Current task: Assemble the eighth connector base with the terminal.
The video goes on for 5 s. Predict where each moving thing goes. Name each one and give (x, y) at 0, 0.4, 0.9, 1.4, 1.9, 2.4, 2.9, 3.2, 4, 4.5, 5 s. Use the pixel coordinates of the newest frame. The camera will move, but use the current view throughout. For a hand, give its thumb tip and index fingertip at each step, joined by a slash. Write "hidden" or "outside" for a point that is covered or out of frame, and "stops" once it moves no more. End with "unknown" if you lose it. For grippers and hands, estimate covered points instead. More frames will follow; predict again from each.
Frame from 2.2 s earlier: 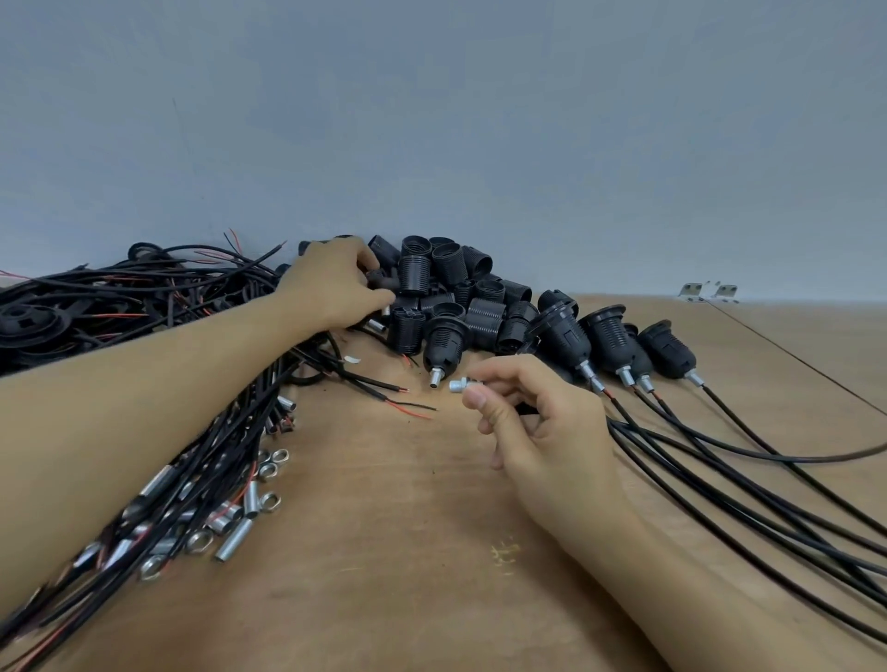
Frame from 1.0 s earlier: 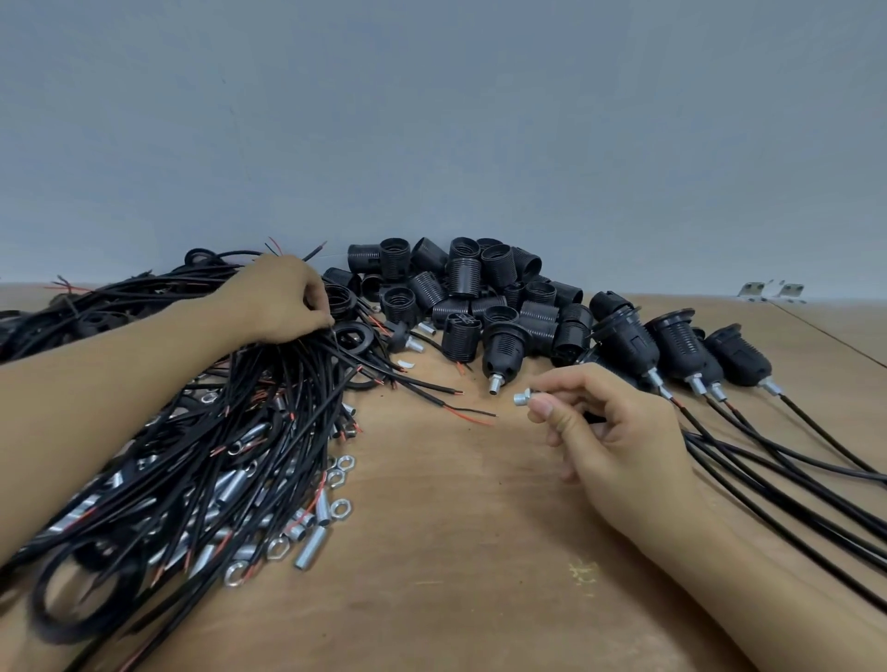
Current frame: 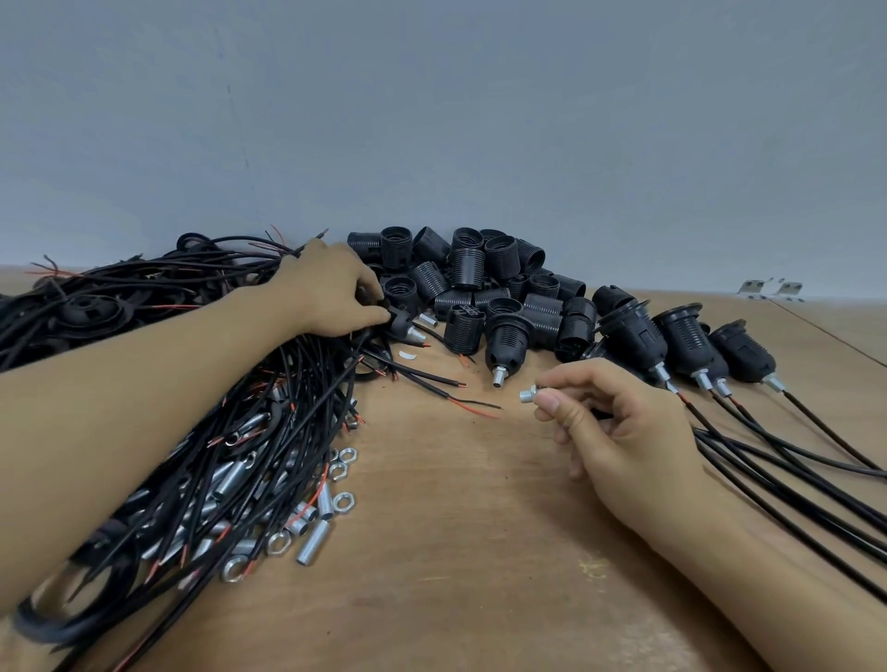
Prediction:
threaded metal tube with nut: (528, 395) (530, 396) (528, 389) (533, 389) (530, 389) (528, 398) (515, 426) (519, 389) (514, 396) (510, 399) (532, 409)
black domed socket cap: hidden (399, 316) (434, 273) (502, 401) (505, 393) (502, 398) (504, 397) (493, 400) (494, 409) (493, 400) (509, 407)
left hand: (388, 312)/(385, 300) (407, 334)/(407, 305) (460, 282)/(431, 271) (493, 393)/(510, 386) (496, 386)/(513, 383) (501, 374)/(519, 397) (504, 405)/(514, 380) (493, 378)/(506, 370) (503, 393)/(497, 382) (495, 389)/(499, 368) (535, 447)/(500, 383)
right hand: (541, 395)/(534, 391) (539, 396)/(536, 394) (538, 395)/(535, 381) (542, 403)/(541, 385) (531, 400)/(533, 383) (535, 403)/(533, 394) (526, 404)/(516, 420) (527, 400)/(523, 380) (527, 402)/(521, 391) (523, 405)/(518, 397) (539, 376)/(549, 434)

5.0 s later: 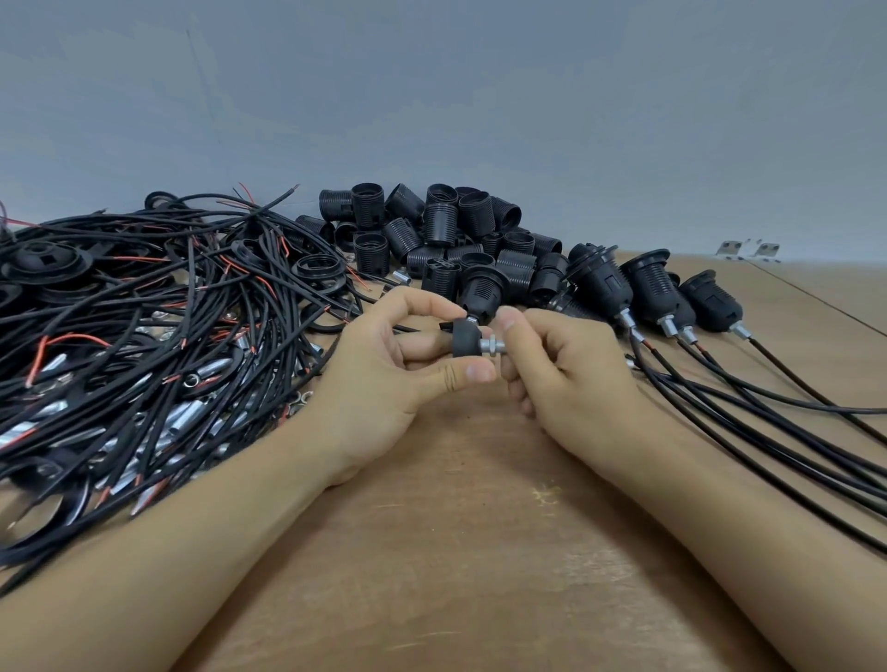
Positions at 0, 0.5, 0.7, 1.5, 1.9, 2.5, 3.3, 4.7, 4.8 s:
threaded metal tube with nut: (492, 345) (493, 336) (483, 335) (486, 333) (478, 330) (478, 330) (495, 334) (503, 335) (510, 329)
left hand: (488, 373)/(459, 318) (482, 355)/(455, 306) (479, 357)/(453, 306) (482, 361)/(454, 301) (481, 361)/(450, 300) (478, 364)/(451, 301) (504, 363)/(467, 295) (508, 364)/(491, 303) (498, 350)/(486, 297)
right hand: (498, 311)/(509, 371) (500, 310)/(493, 364) (494, 317)/(498, 370) (506, 301)/(494, 366) (488, 312)/(490, 374) (489, 313)/(492, 371) (493, 304)/(504, 376) (496, 309)/(532, 373) (498, 290)/(504, 371)

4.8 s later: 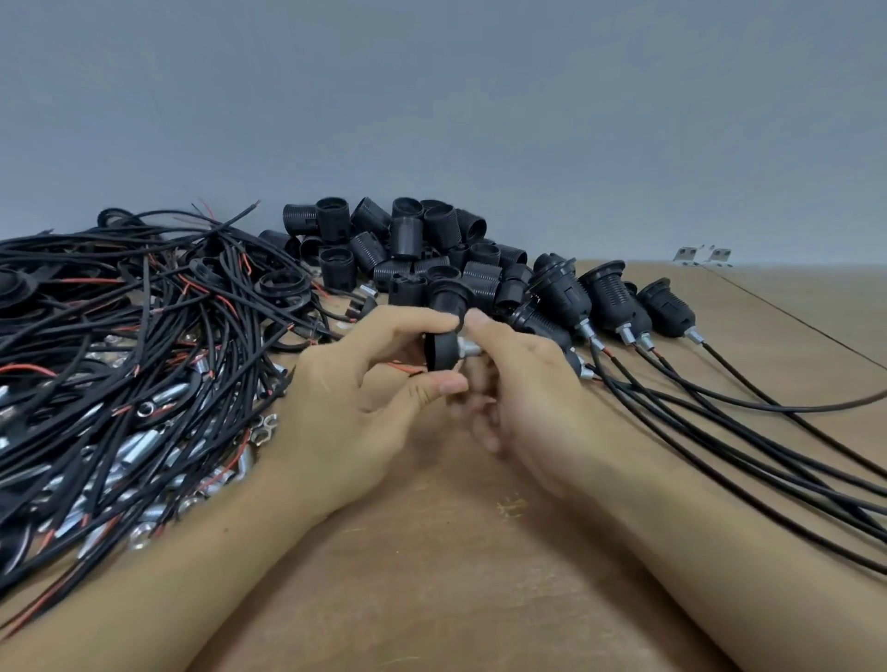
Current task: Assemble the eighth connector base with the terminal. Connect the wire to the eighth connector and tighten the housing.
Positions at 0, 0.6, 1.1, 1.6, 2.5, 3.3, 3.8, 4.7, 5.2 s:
threaded metal tube with nut: (468, 346) (431, 338) hidden hidden (493, 352) (490, 370) hidden hidden hidden
black domed socket cap: (441, 351) (403, 335) (453, 359) (462, 350) (464, 361) (462, 367) (476, 361) (479, 426) (493, 417)
black two-core cable: hidden hidden hidden (304, 249) (435, 361) (429, 369) (451, 365) (638, 421) (651, 422)
bunch of wired black lamp sockets: (610, 296) (666, 284) (657, 294) stops
left hand: (457, 369)/(444, 316) (427, 358)/(414, 311) (419, 358)/(408, 326) (286, 260)/(290, 257) (420, 362)/(430, 346) (415, 372)/(435, 347) (431, 374)/(440, 346) (418, 367)/(422, 362) (414, 330)/(413, 326)
right hand: (457, 308)/(464, 389) (553, 296)/(537, 296) (441, 353)/(449, 334) (455, 367)/(451, 321) (444, 400)/(440, 324) (433, 389)/(436, 331) (451, 381)/(443, 336) (440, 376)/(440, 383) (446, 354)/(443, 366)

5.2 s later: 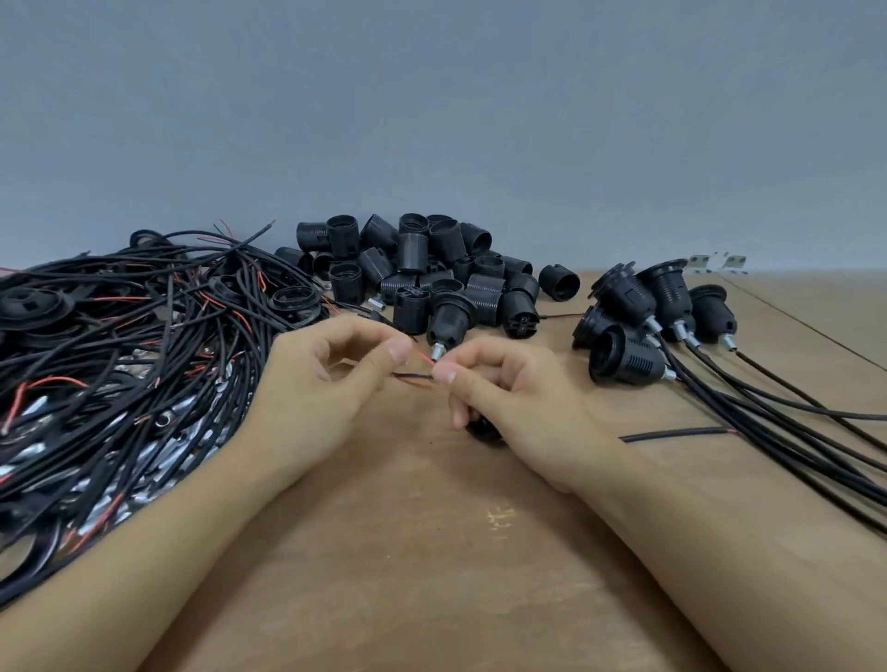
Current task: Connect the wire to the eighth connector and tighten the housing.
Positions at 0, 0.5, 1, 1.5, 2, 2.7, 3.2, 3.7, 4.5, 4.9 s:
black domed socket cap: (484, 430) (507, 414) (491, 418) hidden hidden (470, 465) (466, 453) (464, 454) (468, 462) (461, 466)
black two-core cable: (638, 436) (672, 449) (641, 456) (617, 454) (609, 451) (604, 461) (597, 458) stops
black threaded socket body: (412, 310) (407, 265) (408, 373) (400, 387) (403, 389) (413, 404) (419, 401) (418, 401) (420, 410) (414, 413)
left hand: (408, 346)/(408, 341) (428, 278)/(412, 238) (435, 398)/(407, 353) (445, 393)/(424, 382) (439, 395)/(425, 385) (448, 418)/(436, 405) (446, 414)/(438, 402) (445, 413)/(437, 406) (445, 429)/(442, 414) (442, 434)/(435, 426)
right hand: (440, 368)/(436, 380) (477, 329)/(475, 340) (456, 341)/(457, 362) (434, 373)/(440, 392) (425, 382)/(440, 396) (412, 396)/(423, 403) (421, 375)/(425, 383) (418, 376)/(425, 386) (421, 385)/(423, 395) (408, 399)/(420, 407)

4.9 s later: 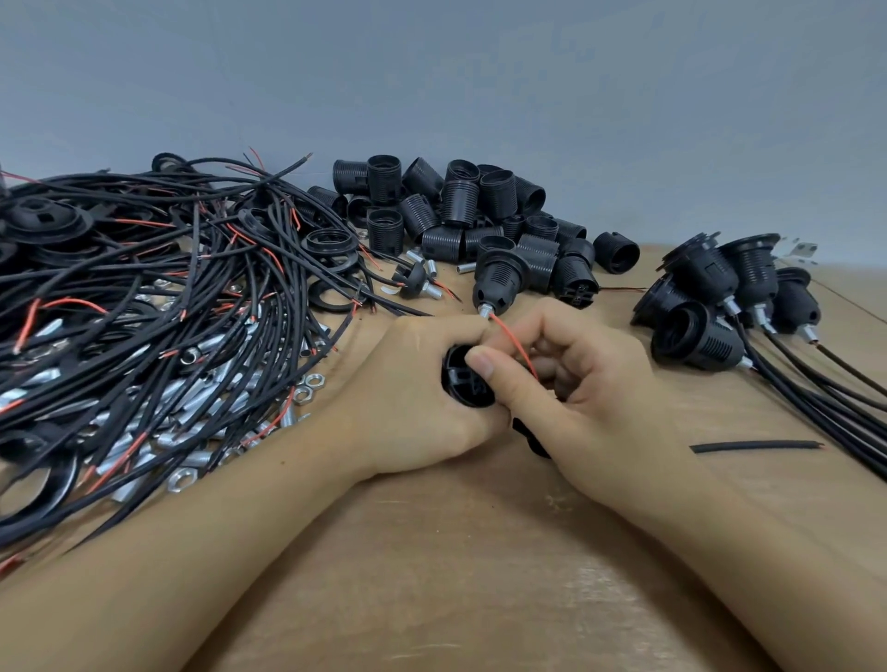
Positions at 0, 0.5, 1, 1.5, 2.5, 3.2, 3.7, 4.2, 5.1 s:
threaded metal tube with nut: hidden hidden hidden hidden hidden hidden (595, 451) (580, 422) (553, 368)
black domed socket cap: (534, 439) (540, 437) (547, 435) (546, 461) (546, 482) (541, 481) (564, 437) (521, 371) (522, 361)
black two-core cable: (707, 448) (727, 444) (729, 448) (717, 448) (710, 451) (707, 457) (647, 455) (609, 448) (584, 377)
black threaded socket body: (468, 376) (468, 364) (460, 351) (461, 357) (456, 388) (456, 380) (450, 355) (461, 351) (458, 349)
left hand: (501, 402)/(498, 392) (526, 384)/(483, 331) (516, 371)/(498, 316) (496, 381)/(503, 336) (483, 413)/(490, 398) (494, 403)/(498, 394) (465, 381)/(471, 362) (486, 383)/(483, 309) (437, 381)/(464, 309)
right hand: (476, 357)/(488, 368) (496, 336)/(484, 331) (494, 347)/(490, 351) (495, 372)/(500, 382) (475, 391)/(485, 404) (471, 387)/(480, 400) (522, 367)/(532, 378) (522, 391)/(499, 344) (497, 395)/(491, 326)

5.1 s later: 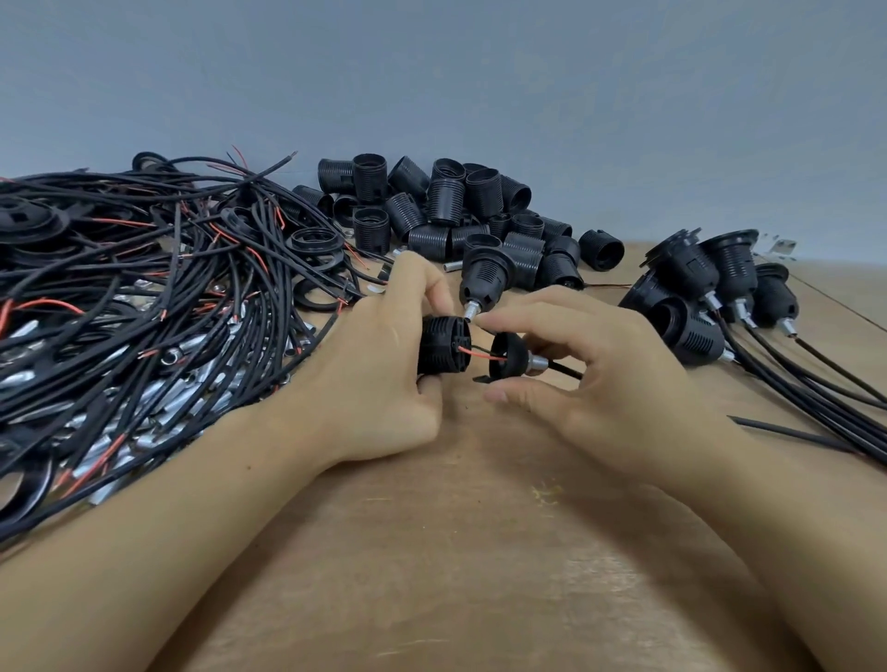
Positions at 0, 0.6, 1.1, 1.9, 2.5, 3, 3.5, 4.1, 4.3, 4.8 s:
black domed socket cap: (507, 356) (515, 345) (499, 368) (486, 379) (474, 401) (476, 399) (476, 394) (494, 352) (492, 354) (503, 346)
black two-core cable: (568, 371) (577, 411) (570, 426) (798, 454) (776, 455) (767, 454) (758, 455) (775, 452) (776, 458) (792, 460)
black threaded socket body: (443, 345) (456, 330) (454, 350) (448, 358) (443, 374) (436, 374) (441, 376) (455, 326) (454, 328) (467, 318)
left hand: (423, 378)/(449, 305) (464, 361)/(488, 301) (439, 268)/(483, 323) (427, 258)/(465, 329) (430, 278)/(463, 346) unknown
right hand: (483, 390)/(476, 322) (511, 355)/(477, 320) (497, 384)/(461, 351) (483, 378)/(458, 401) (476, 382)/(446, 411) (470, 375)/(465, 421) (467, 378)/(465, 420) (483, 324)/(482, 374) (485, 328)/(478, 371) (496, 318)/(510, 373)

